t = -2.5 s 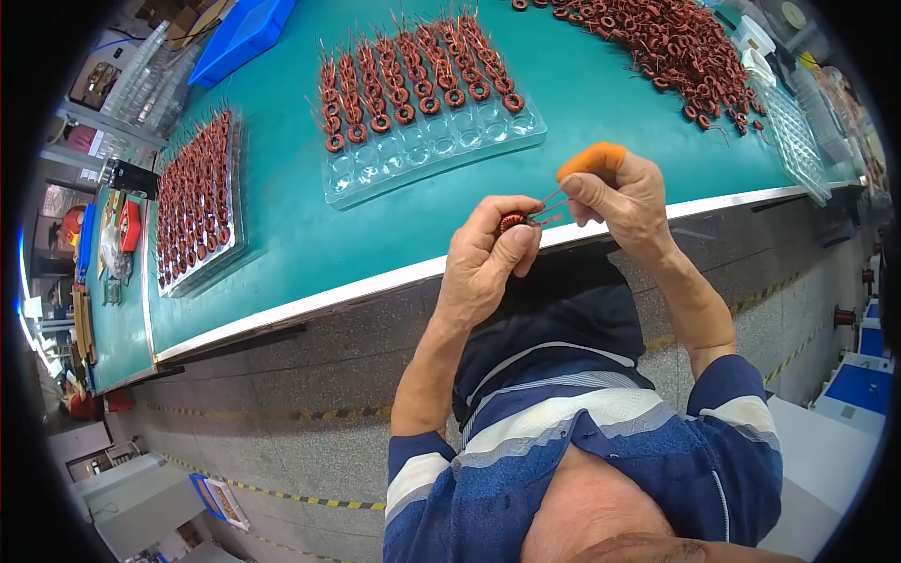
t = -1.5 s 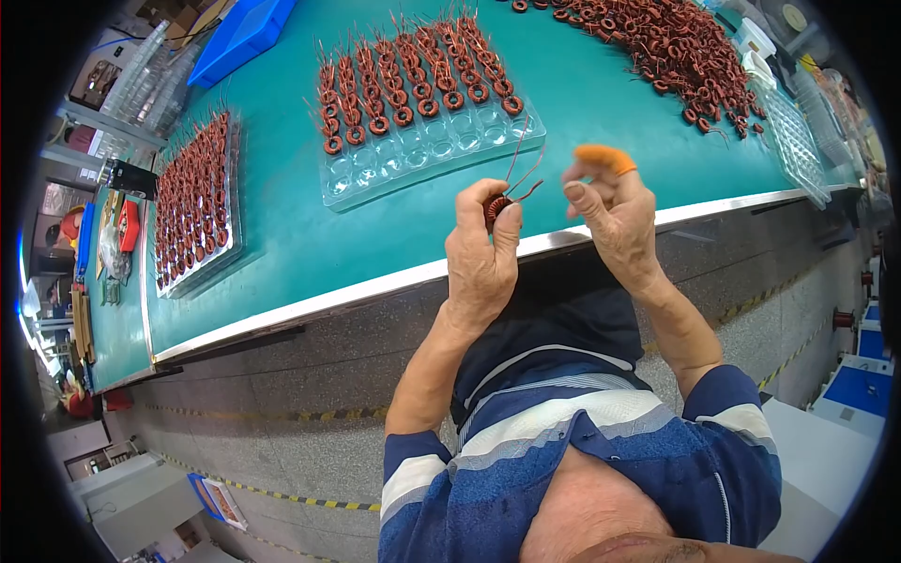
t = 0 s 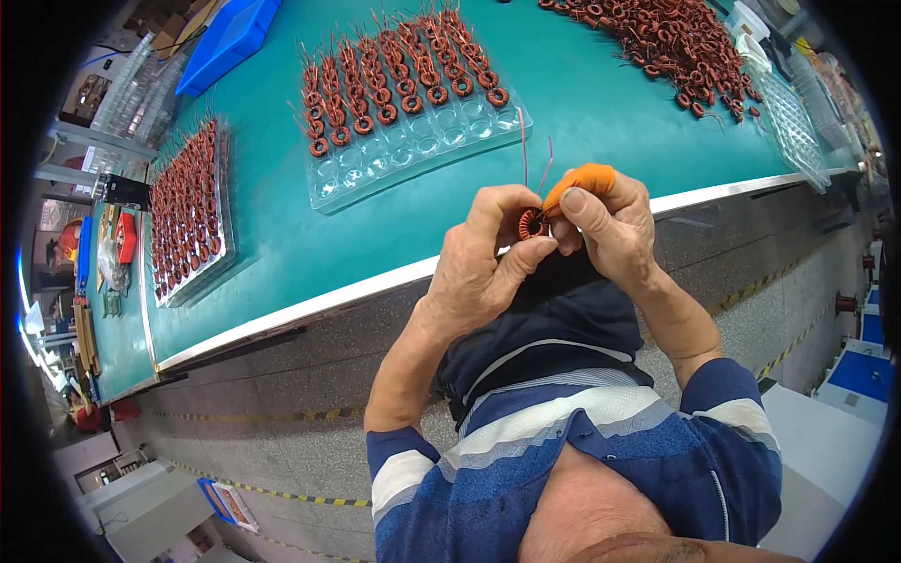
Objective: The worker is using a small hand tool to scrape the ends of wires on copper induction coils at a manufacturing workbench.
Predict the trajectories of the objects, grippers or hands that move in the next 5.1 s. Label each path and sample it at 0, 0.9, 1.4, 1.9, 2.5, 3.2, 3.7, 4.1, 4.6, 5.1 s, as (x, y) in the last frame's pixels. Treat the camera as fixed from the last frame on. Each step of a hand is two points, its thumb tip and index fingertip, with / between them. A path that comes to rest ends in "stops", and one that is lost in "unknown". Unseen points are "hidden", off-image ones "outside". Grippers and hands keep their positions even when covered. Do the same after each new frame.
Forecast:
copper wire ring coil: (532, 224) (512, 210) (522, 216) (513, 222) (497, 222) (499, 193) (468, 104) stops
left hand: (549, 241)/(530, 201) (529, 223)/(505, 187) (535, 221)/(520, 190) (522, 226)/(506, 192) (509, 213)/(510, 206) (505, 211)/(469, 174) (494, 203)/(483, 183) (489, 209)/(485, 193) stops
right hand: (567, 191)/(549, 203) (555, 183)/(547, 187) (552, 186)/(545, 187) (540, 186)/(537, 171) (531, 180)/(526, 165) (509, 158)/(504, 143) (466, 78)/(468, 66) (668, 86)/(672, 60) (674, 67)/(678, 70) (645, 39)/(651, 39)

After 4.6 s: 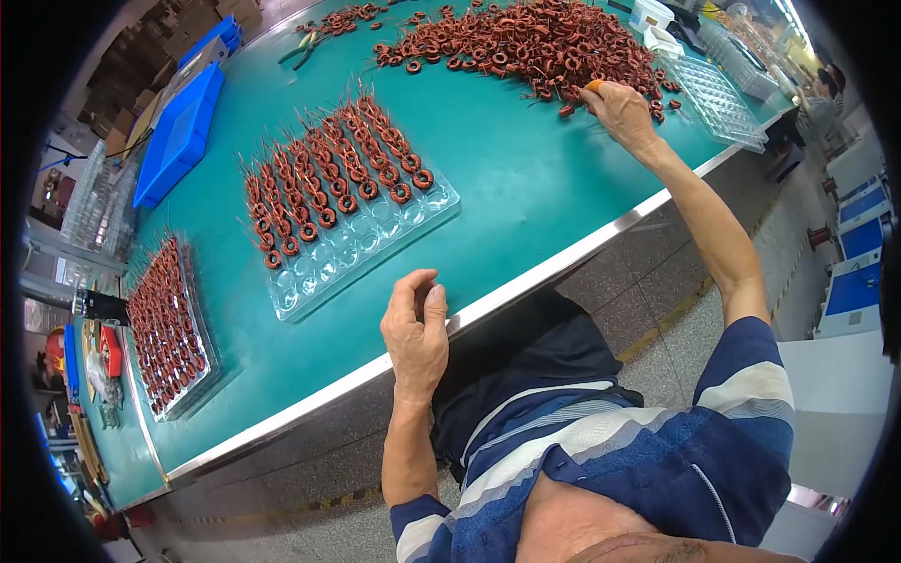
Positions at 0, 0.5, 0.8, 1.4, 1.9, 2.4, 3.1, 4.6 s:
copper wire ring coil: hidden (543, 104) (538, 125) (461, 259) (441, 252) (427, 271) (421, 270) (428, 291)
left hand: (439, 287)/(432, 276) (438, 287)/(432, 277) (442, 282)/(433, 268) (470, 260)/(466, 232) (457, 253)/(439, 232) (443, 265)/(443, 253) (445, 273)/(435, 250) (425, 287)/(448, 275)
right hand: (584, 92)/(590, 93) (549, 76)/(555, 73) (543, 85)/(546, 89) (469, 207)/(470, 192) (481, 251)/(479, 243) (479, 232)/(476, 228) (473, 244)/(464, 249) (455, 237)/(446, 242)

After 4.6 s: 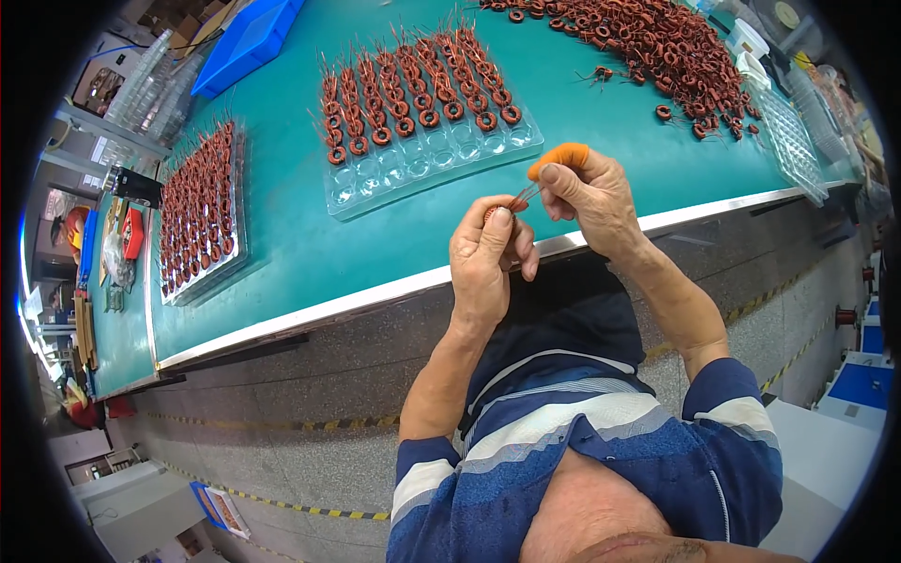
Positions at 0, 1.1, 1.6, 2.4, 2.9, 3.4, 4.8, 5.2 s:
copper wire ring coil: (500, 214) (506, 222) (503, 212) (497, 215) (467, 126) (459, 128) stops
copper wire ring coil: (602, 73) (602, 73) (602, 73) (602, 73) (602, 73) hidden (531, 213) (529, 210)
left hand: (500, 208)/(522, 205) (507, 231)/(506, 201) (513, 205)/(525, 191) (500, 206)/(509, 199) (510, 203)/(493, 183) (514, 214)/(508, 202) (536, 216)/(530, 198) (520, 199)/(540, 190)
right hand: (544, 167)/(529, 172) (540, 196)/(542, 200) (524, 184)/(517, 162) (537, 164)/(535, 154) (470, 106)/(468, 101) (549, 61)/(551, 40) (539, 184)/(526, 166) (552, 180)/(554, 169)

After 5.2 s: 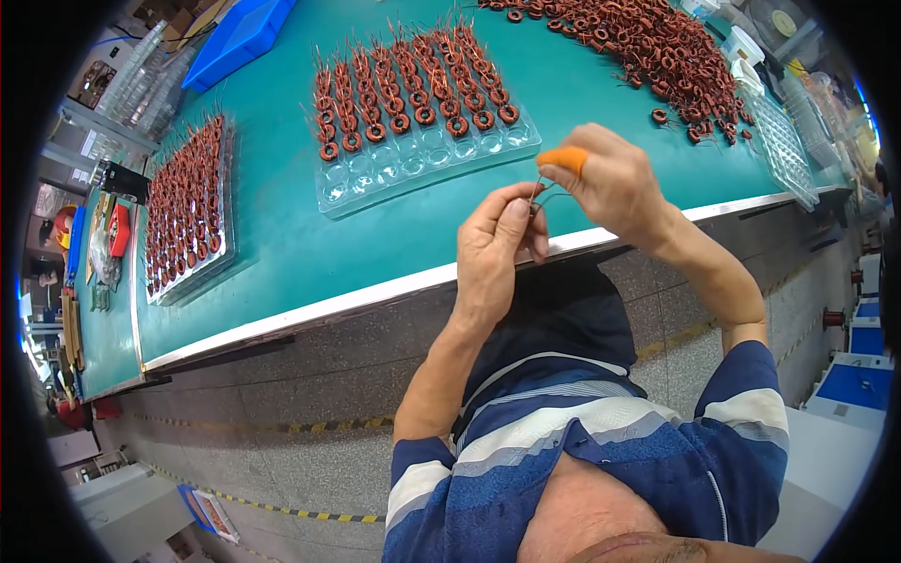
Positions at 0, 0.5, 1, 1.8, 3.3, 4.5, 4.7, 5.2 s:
copper wire ring coil: (527, 211) (510, 213) (502, 210) (502, 213) (499, 226) (501, 239) (504, 241) (481, 215)
left hand: (519, 199)/(539, 191) (505, 199)/(524, 193) (520, 217)/(516, 187) (516, 215)/(514, 193) (525, 243)/(510, 213) (495, 214)/(519, 224) (497, 214)/(522, 226) (495, 209)/(486, 189)
right hand: (553, 180)/(555, 169) (557, 177)/(553, 173) (559, 144)/(536, 158) (556, 169)/(541, 167) (532, 210)/(540, 217) (544, 165)/(522, 182) (542, 160)/(521, 173) (497, 192)/(497, 178)

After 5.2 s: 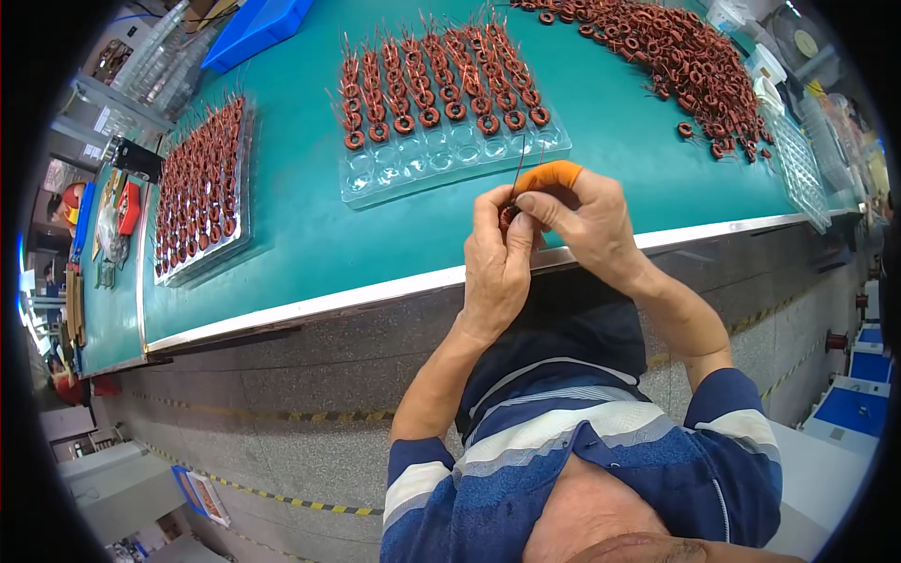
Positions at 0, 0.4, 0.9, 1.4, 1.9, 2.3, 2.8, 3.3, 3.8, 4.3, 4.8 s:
copper wire ring coil: (511, 215) (459, 120) (461, 129) stops
copper wire ring coil: (686, 129) (686, 129) (674, 127) (663, 125) (549, 210) (543, 225) (525, 230) (508, 214) (516, 224) (516, 244) (498, 231)
left hand: (523, 211)/(514, 189) (503, 209)/(493, 195) (491, 216)/(488, 202) (504, 214)/(501, 201) (540, 207)/(555, 200) (553, 230)/(553, 202) (538, 223)/(533, 200) (526, 214)/(523, 194) unknown
right hand: (528, 194)/(527, 179) (462, 103)/(464, 99) (615, 78)/(617, 65) (647, 137)/(652, 112) (574, 215)/(576, 147) (566, 183)/(556, 186) (573, 186)/(574, 188) (553, 191)/(535, 189) (545, 198)/(547, 202) (546, 200)/(538, 208) (569, 182)/(565, 164)

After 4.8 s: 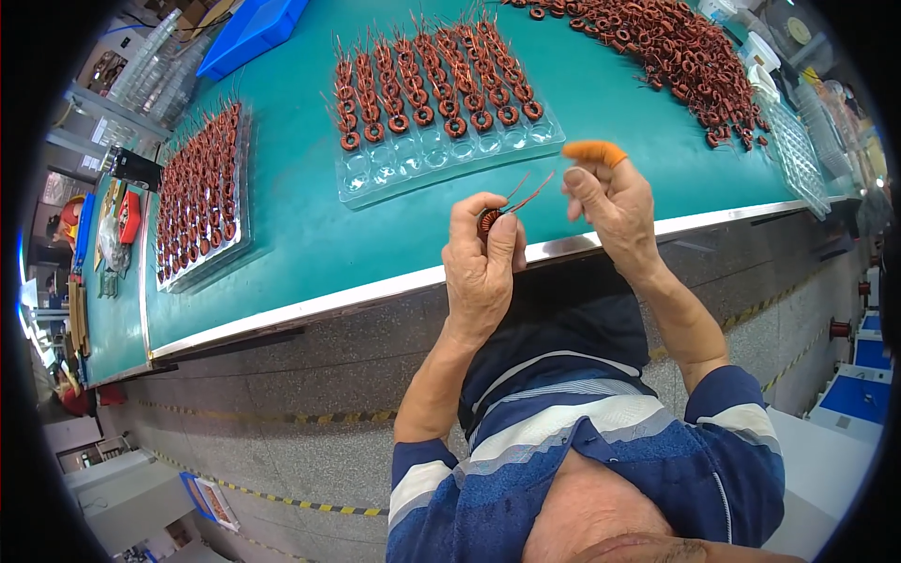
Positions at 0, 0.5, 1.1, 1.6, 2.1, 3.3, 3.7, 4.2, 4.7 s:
copper wire ring coil: (490, 224) (510, 238) (509, 233) (505, 239) (519, 257) (473, 208) (428, 128) (424, 134) (432, 132)
left hand: (508, 216)/(505, 202) (531, 250)/(518, 219) (510, 227)/(508, 201) (510, 231)/(524, 222) (537, 256)/(520, 236) (482, 222)/(455, 193) (449, 212)/(433, 196) (451, 212)/(444, 203) (439, 222)/(435, 212)
right hand: (562, 174)/(558, 158) (533, 211)/(534, 228) (525, 198)/(513, 182) (543, 180)/(517, 191) (536, 220)/(537, 210) (493, 177)/(484, 164) (430, 104)/(430, 95) (429, 105)/(425, 87) (693, 128)/(704, 112)

